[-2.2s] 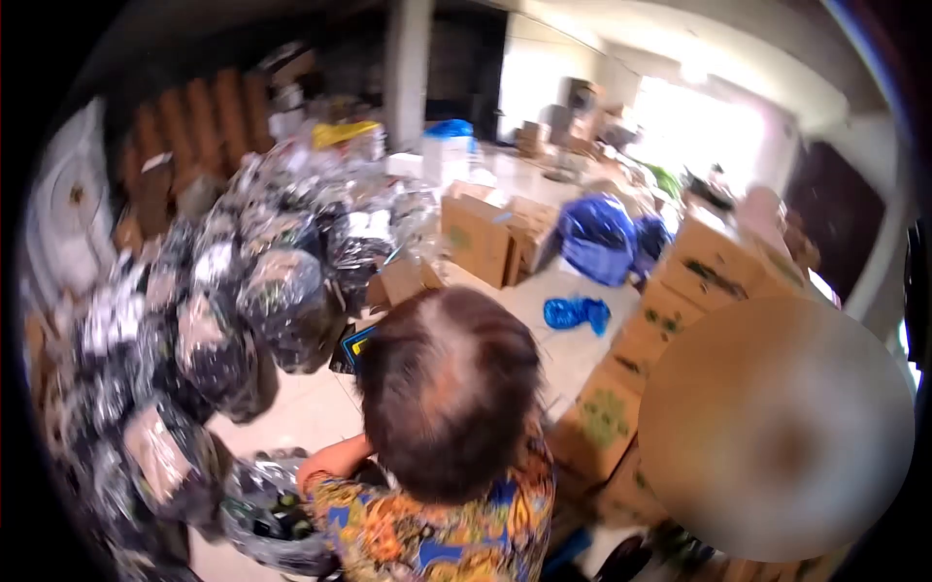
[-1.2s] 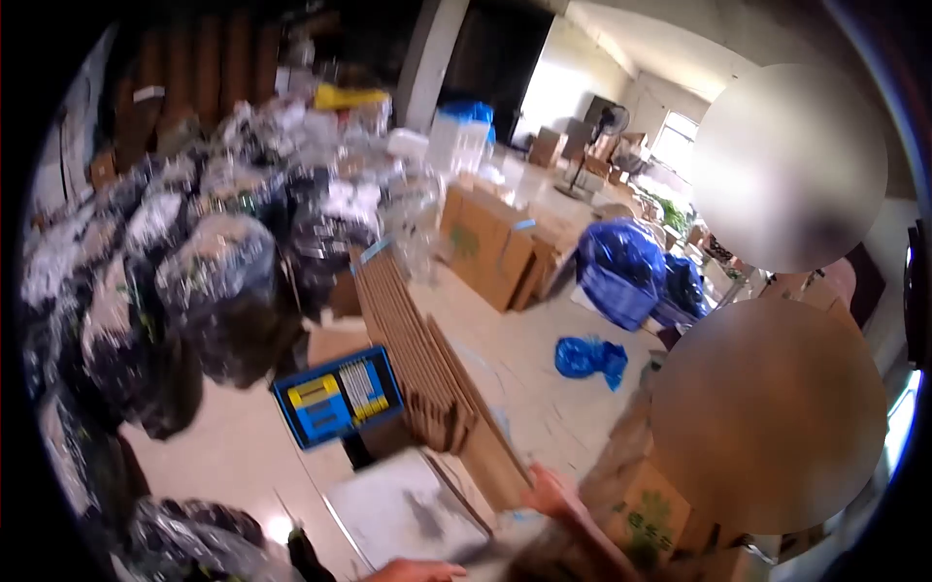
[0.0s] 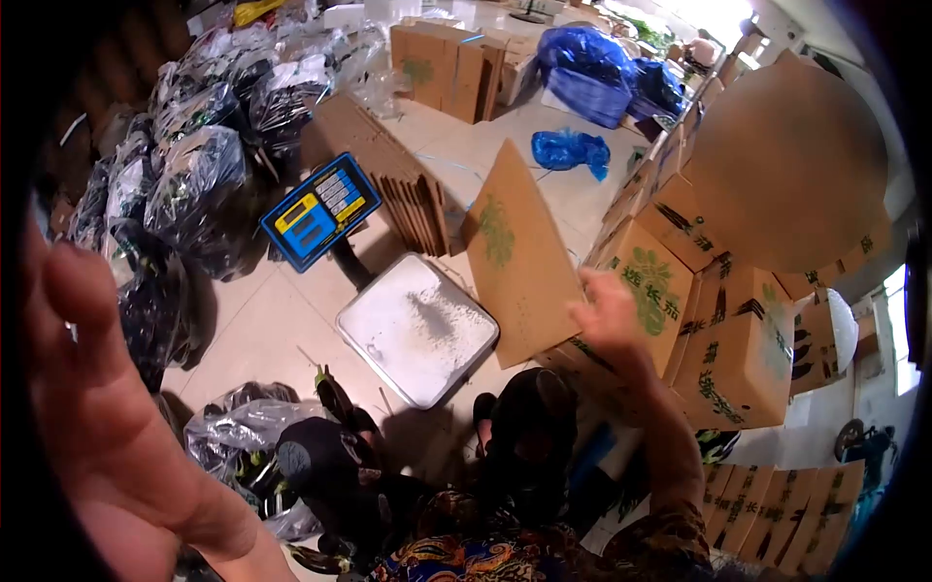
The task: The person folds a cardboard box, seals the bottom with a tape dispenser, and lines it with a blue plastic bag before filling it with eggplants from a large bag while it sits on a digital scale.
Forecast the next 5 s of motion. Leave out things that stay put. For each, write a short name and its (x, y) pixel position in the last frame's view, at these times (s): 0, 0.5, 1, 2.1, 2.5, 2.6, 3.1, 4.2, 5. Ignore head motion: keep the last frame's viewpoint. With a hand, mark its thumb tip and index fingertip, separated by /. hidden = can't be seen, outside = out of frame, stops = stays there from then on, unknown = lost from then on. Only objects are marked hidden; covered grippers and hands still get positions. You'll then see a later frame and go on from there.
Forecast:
brown cardboard box: (521, 259) (519, 270) (519, 270) (519, 270) (519, 270) (519, 270) (542, 235) (384, 363) (384, 358)
right hand: (583, 303)/(589, 273) (643, 581)/(684, 496) outside/(655, 550) unknown

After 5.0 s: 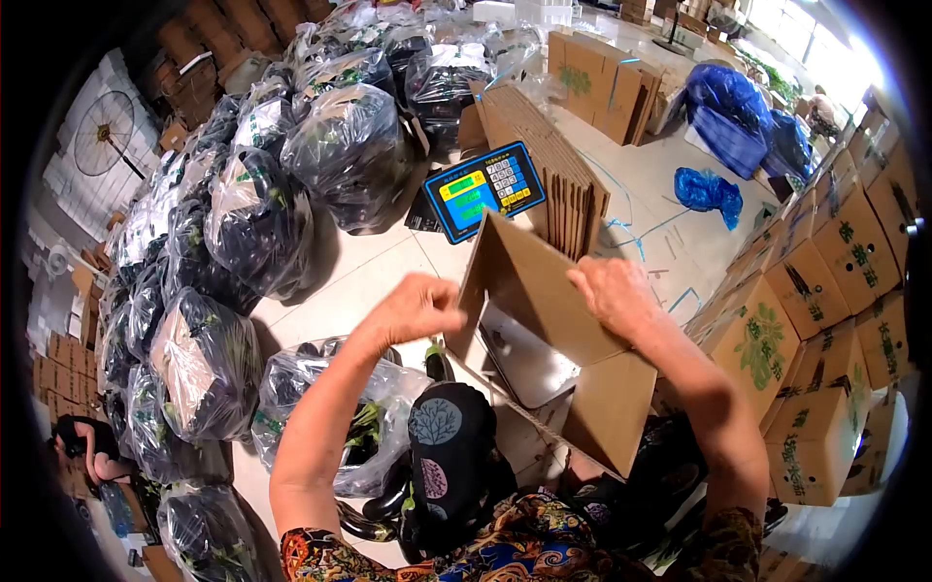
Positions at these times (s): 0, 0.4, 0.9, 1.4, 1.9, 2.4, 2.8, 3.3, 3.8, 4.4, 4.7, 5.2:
yellow tape dispenser: (627, 423) (627, 423) (627, 423) (627, 423) (627, 423) (627, 423) (627, 423) (627, 423) (632, 427) (762, 402) (731, 352) (571, 297)
left hand: (461, 321)/(437, 319) (485, 360)/(470, 348) (498, 336)/(490, 353) (430, 292)/(447, 269) (481, 260)/(473, 250) (498, 259)/(494, 233) (493, 253)/(490, 245) (506, 249)/(500, 247) (508, 250)/(500, 247) (501, 254)/(503, 248) (497, 257)/(500, 249) (498, 258)/(501, 256)
right hand: (573, 274)/(591, 278) (577, 278)/(597, 277) (623, 369)/(627, 362) (523, 350)/(518, 310) (596, 303)/(619, 282) (544, 375)/(560, 314) (636, 334)/(634, 308) (644, 435)/(652, 434) (625, 441)/(633, 438) (769, 435)/(752, 409) (734, 395)/(734, 349) (577, 326)/(599, 283)

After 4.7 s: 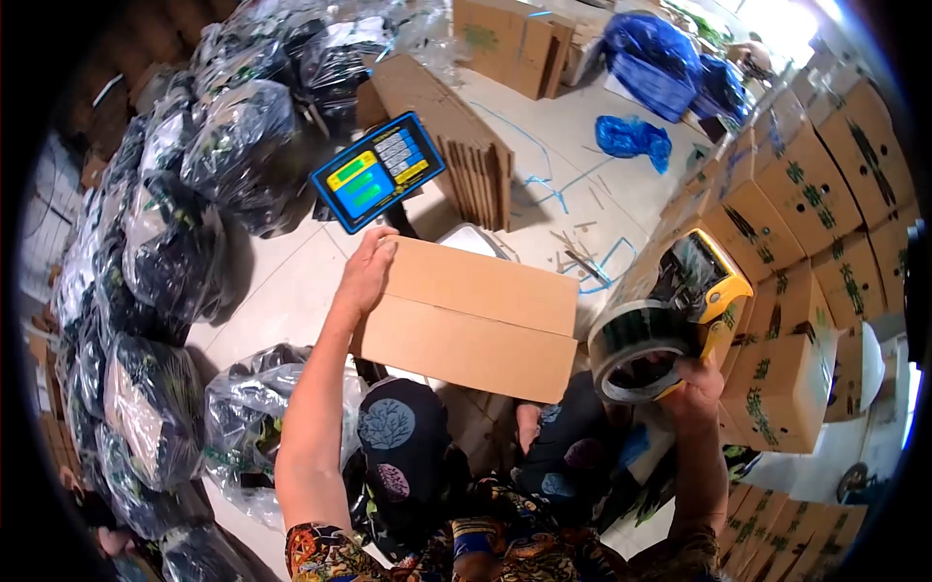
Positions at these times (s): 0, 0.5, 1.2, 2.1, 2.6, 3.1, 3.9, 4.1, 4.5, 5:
brown cardboard box: (466, 317) (463, 328) (447, 331) (447, 331) (447, 331) (426, 324) (418, 311) (444, 306) (466, 311) (481, 317)
yellow tape dispenser: (670, 320) (472, 280) (467, 281) (432, 278) (446, 291) (446, 291) (443, 294) (436, 288) (544, 322) (591, 358)
left hand: (390, 244)/(393, 234) (389, 246)/(395, 241) (393, 260)/(408, 279) (371, 260)/(372, 274) (314, 275)/(314, 286) (385, 299)/(385, 310) (370, 248)/(388, 247) (410, 249)/(404, 224) (409, 245)/(397, 219) (409, 243)/(399, 216)
right hand: (680, 368)/(674, 313) (478, 313)/(500, 259) (467, 316)/(480, 264) (443, 321)/(449, 266) (450, 330)/(466, 277) (452, 324)/(465, 267) (458, 318)/(462, 270) (453, 311)/(457, 265) (570, 347)/(576, 306) (607, 388)/(618, 342)

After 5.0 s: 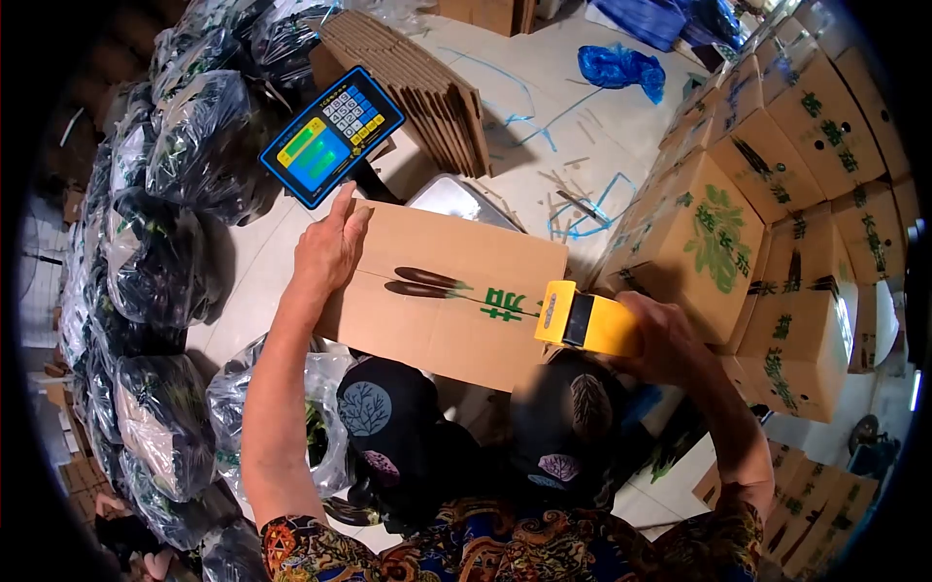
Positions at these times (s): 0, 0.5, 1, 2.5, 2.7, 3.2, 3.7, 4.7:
brown cardboard box: (441, 294) (455, 296) (453, 297) (443, 266) (428, 255) (378, 284) (439, 288) (439, 304)
yellow tape dispenser: (587, 322) (580, 340) stops
left hand: (363, 212)/(350, 183) (362, 209)/(353, 182) (363, 211)/(356, 182) (338, 205)/(332, 204) (322, 207)/(321, 208) (249, 275)/(270, 272) (293, 263)/(312, 250) (355, 291)/(365, 260)
right hand: (607, 358)/(617, 304) (605, 368)/(612, 337) (559, 327)/(560, 315) (538, 272)/(558, 282) (560, 307)/(577, 314) (507, 264)/(489, 266) (514, 385)/(510, 357) (536, 262)/(528, 268)

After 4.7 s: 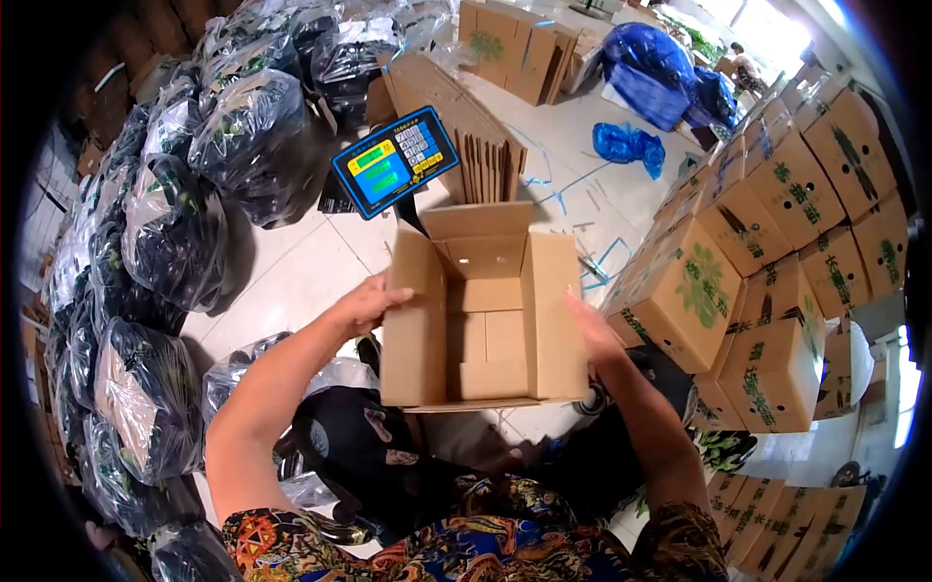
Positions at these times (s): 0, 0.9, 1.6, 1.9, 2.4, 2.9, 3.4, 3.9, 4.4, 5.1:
brown cardboard box: (484, 313) (488, 347) (485, 355) stops
blue plastic bag: hidden hidden (596, 465) (589, 460) (655, 450) (705, 413) (597, 371) (548, 292) (516, 284) (497, 300)
left hand: (413, 290)/(419, 269) (420, 334)/(424, 352) (382, 302)/(382, 307) (382, 305)/(381, 306) (643, 365)/(640, 336) (673, 430)/(676, 408) (587, 308)/(601, 297) (495, 247)/(497, 221) (444, 258)/(467, 229) (414, 253)/(440, 227)
right hand: (564, 288)/(553, 296) (537, 335)/(551, 302) (603, 479)/(606, 474) (601, 462)/(600, 471) (706, 420)/(699, 411) (775, 398)/(781, 361) (623, 477)/(630, 451) (563, 405)/(551, 382) (546, 392)/(550, 389) (500, 351)/(509, 345)

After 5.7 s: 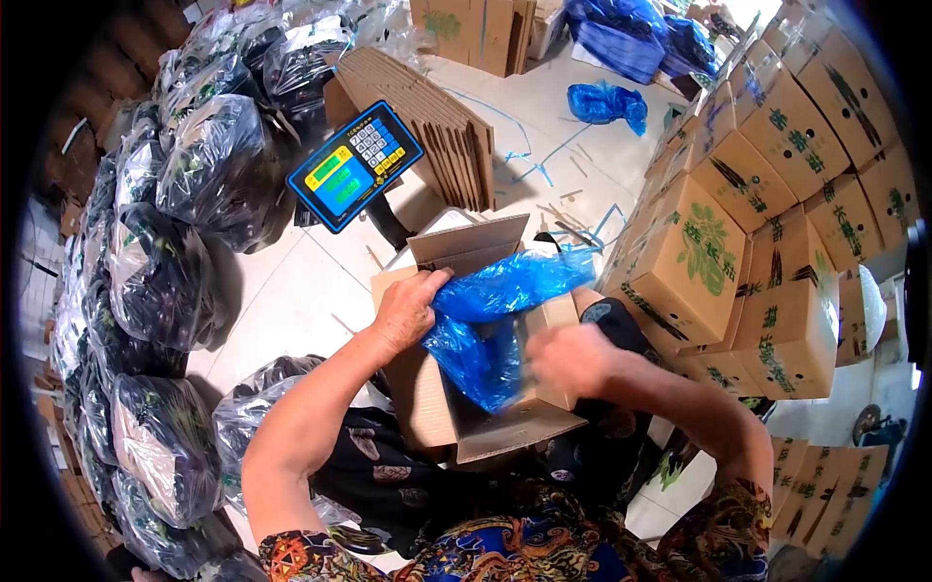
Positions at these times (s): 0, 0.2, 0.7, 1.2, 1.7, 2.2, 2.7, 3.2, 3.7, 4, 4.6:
blue plastic bag: (484, 317) (485, 319) (504, 354) (522, 360) (501, 338) (484, 333) (504, 332) (480, 338) (474, 351) (480, 343) (469, 315)
left hand: (427, 302)/(449, 271) (431, 312)/(462, 276) (484, 309)/(474, 290) (491, 335)/(489, 341) (437, 277)/(447, 286) (408, 275)/(423, 282) (417, 276)/(427, 290) (333, 312)/(328, 315) (387, 306)/(380, 279) (418, 325)/(412, 278) (360, 256)/(370, 254)
right hand: (548, 369)/(540, 361) (561, 294)/(570, 263) (538, 390)/(537, 369) (486, 443)/(484, 428) (529, 420)/(525, 394) (523, 402)/(521, 389) (561, 281)/(555, 280) (613, 291)/(619, 298) (563, 283)/(568, 249) (554, 270)/(565, 268) (578, 200)/(574, 200)

